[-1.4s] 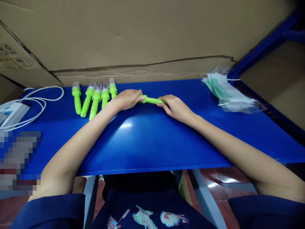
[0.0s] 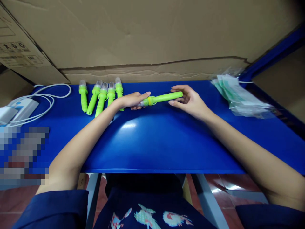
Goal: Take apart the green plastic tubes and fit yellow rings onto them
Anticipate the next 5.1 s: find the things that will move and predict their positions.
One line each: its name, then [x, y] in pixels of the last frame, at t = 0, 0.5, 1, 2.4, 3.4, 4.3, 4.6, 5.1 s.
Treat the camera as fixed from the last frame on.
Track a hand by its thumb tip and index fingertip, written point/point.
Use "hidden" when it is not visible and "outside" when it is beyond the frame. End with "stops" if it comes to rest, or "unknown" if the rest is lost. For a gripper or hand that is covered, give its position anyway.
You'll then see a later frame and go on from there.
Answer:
green plastic tube: [164, 97] [171, 92] [191, 78] [185, 84] [196, 84] [199, 87] [202, 88] [202, 88]
green plastic tube: [120, 93] [120, 93] [120, 93] [120, 93] [120, 93] [125, 108] [147, 101] [162, 104]
clear plastic cap: [142, 103] [141, 100] [140, 91] [128, 77] hidden [112, 80] stops
left hand: [152, 93]/[143, 108] [149, 88]/[144, 105] [140, 94]/[141, 87] [132, 75]/[127, 71] unknown
right hand: [168, 102]/[170, 93] [177, 94]/[179, 87] [194, 79]/[198, 76] [185, 85]/[187, 81] [197, 89]/[201, 84] [179, 95]/[184, 92] [168, 101]/[167, 99] [164, 106]/[162, 99]

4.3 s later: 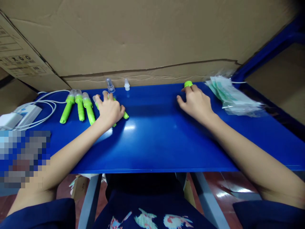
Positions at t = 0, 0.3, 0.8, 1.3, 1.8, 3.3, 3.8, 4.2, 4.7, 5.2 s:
green plastic tube: [120, 111] [138, 104] [154, 106] [160, 102] [160, 99] [155, 100] [161, 94] [174, 85] [173, 87] [177, 87]
clear plastic cap: hidden hidden hidden [140, 107] hidden [138, 101] [138, 102] [135, 92] [136, 85] [136, 73]
left hand: [123, 105]/[120, 105] [136, 106]/[131, 102] [143, 110]/[142, 104] [151, 104]/[143, 111] [146, 105]/[144, 96] [147, 108]/[142, 107] [147, 108]/[142, 107] [140, 97]/[141, 89] [136, 89]/[136, 84] [138, 78]/[137, 71]
right hand: [175, 97]/[179, 94] [163, 103]/[163, 101] [160, 108]/[159, 102] [166, 99]/[164, 103] [164, 101]/[169, 105] [169, 96]/[170, 95] [172, 94]/[174, 87] [183, 83]/[186, 79] [180, 86]/[183, 81] [180, 86]/[182, 82]

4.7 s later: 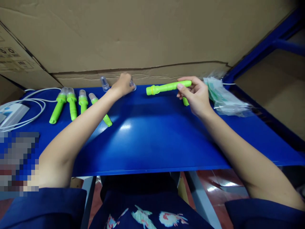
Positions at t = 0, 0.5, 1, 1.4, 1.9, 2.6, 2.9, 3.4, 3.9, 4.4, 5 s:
green plastic tube: [169, 87] [175, 87] [168, 92] [170, 92] [181, 93] [181, 93] [177, 94] stops
green plastic tube: [104, 114] [104, 114] [104, 114] [104, 114] [104, 114] [103, 112] [116, 115] [152, 111] [157, 107] [152, 106] [156, 100]
clear plastic cap: [132, 85] [132, 72] [110, 89] [112, 83] [111, 82] stops
clear plastic cap: [92, 97] [92, 97] [92, 97] [92, 97] [92, 97] [95, 94] [105, 96] [122, 100] [139, 104] [128, 112] [136, 105]
left hand: [132, 88]/[132, 83] [134, 77]/[133, 70] [126, 95]/[121, 88] [115, 80]/[110, 74] [124, 83]/[121, 76] [98, 95]/[96, 92] [105, 98]/[105, 99] [133, 107]/[136, 103] [146, 110]/[139, 99] [146, 102]/[132, 117] [144, 102]/[132, 112]
right hand: [175, 86]/[178, 81] [175, 86]/[177, 82] [171, 90]/[173, 86] [169, 90]/[173, 86] [173, 100]/[176, 94] [172, 99]/[174, 96] [161, 104]/[161, 102] [154, 114]/[154, 113] [156, 108]/[154, 107] [155, 105]/[150, 101] [161, 96]/[159, 96]

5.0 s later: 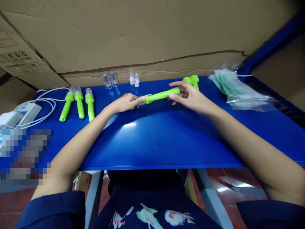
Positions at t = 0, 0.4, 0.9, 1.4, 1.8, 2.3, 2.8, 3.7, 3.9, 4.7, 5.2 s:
green plastic tube: [162, 95] [173, 89] [178, 87] [178, 88] [177, 88] [177, 88] [173, 93] [178, 88] [181, 96] stops
green plastic tube: [91, 107] [91, 107] [91, 107] [91, 107] [91, 107] [91, 107] [91, 107] [107, 129] [147, 127] [167, 106] [160, 102]
clear plastic cap: [142, 101] [140, 100] [127, 85] [129, 77] [121, 68] [121, 80] [125, 81] [122, 78] stops
clear plastic cap: [89, 92] [89, 92] [89, 92] [89, 92] [89, 92] [89, 92] [89, 92] [110, 104] [133, 104] hidden hidden
left hand: [150, 98]/[137, 109] [144, 92]/[138, 105] [130, 86]/[128, 84] [131, 81]/[130, 71] [127, 68]/[120, 61] [128, 78]/[120, 72] [133, 81]/[126, 68] [115, 105]/[114, 103] [139, 97]/[134, 99] [152, 109]/[147, 96] [154, 107]/[141, 111]
right hand: [168, 91]/[165, 92] [179, 84]/[182, 80] [184, 78]/[187, 78] [182, 80]/[184, 78] [181, 80]/[183, 79] [180, 80]/[181, 79] [168, 99]/[176, 97] [166, 95]/[172, 98] [158, 104]/[160, 111] [160, 101]/[157, 113] [164, 102]/[157, 100]

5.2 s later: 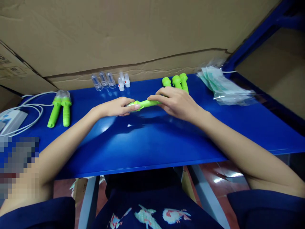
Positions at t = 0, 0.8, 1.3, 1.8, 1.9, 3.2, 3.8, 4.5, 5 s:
green plastic tube: [146, 104] [149, 104] [159, 87] [158, 89] [158, 90] [163, 90] [164, 96] stops
green plastic tube: [66, 112] [66, 112] [66, 112] [66, 112] [66, 112] hidden [147, 101] [148, 105] [146, 103]
clear plastic cap: hidden [126, 105] [115, 94] [116, 83] [115, 82] [98, 89] stops
clear plastic cap: [66, 94] [66, 94] [66, 94] [66, 94] [66, 94] hidden [122, 92] [119, 110] [118, 111]
small white LED insert: hidden hidden [120, 94] [121, 90] [121, 91] [121, 84] stops
left hand: [144, 108]/[132, 112] [135, 109]/[131, 101] [120, 97]/[118, 90] [123, 88]/[115, 82] [123, 86]/[114, 80] unknown
right hand: [154, 102]/[147, 100] [152, 101]/[153, 105] [159, 90]/[163, 85] [159, 91]/[162, 88] [159, 91]/[162, 88] [160, 97]/[162, 98] [150, 101]/[151, 107] [152, 110]/[146, 104] [154, 96]/[152, 95]

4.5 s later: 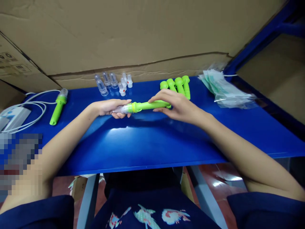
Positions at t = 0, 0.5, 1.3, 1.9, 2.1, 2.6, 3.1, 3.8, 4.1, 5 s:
green plastic tube: [150, 105] [149, 102] [159, 86] [159, 90] [158, 90] [158, 91] [159, 93] [156, 94] [153, 92] [153, 92]
green plastic tube: [58, 110] [58, 110] [58, 110] [58, 110] [58, 110] [58, 110] [58, 110] [61, 118] [106, 124] [145, 103]
clear plastic cap: [121, 109] [120, 110] [112, 102] [110, 85] [108, 80] [100, 73] [101, 86] [99, 88] stops
clear plastic cap: [64, 93] [64, 93] [64, 93] [64, 93] [64, 93] [64, 93] [64, 93] [66, 95] [103, 90] [125, 103]
small white LED insert: hidden hidden [116, 101] [116, 90] [120, 90] stops
left hand: [136, 101]/[129, 116] [134, 104]/[130, 108] [116, 101]/[111, 99] [115, 89]/[112, 79] [115, 83]/[108, 75] [105, 77]/[97, 67] [109, 86]/[109, 78] [98, 99]/[87, 86] [114, 100]/[107, 80] [134, 110]/[128, 108]
right hand: [153, 110]/[148, 104] [156, 96]/[154, 96] [167, 83]/[170, 82] [165, 84]/[167, 85] [164, 86]/[167, 85] [164, 90]/[165, 86] [164, 101]/[157, 96] [158, 103]/[157, 103] [151, 108]/[150, 109] [152, 105]/[146, 102]

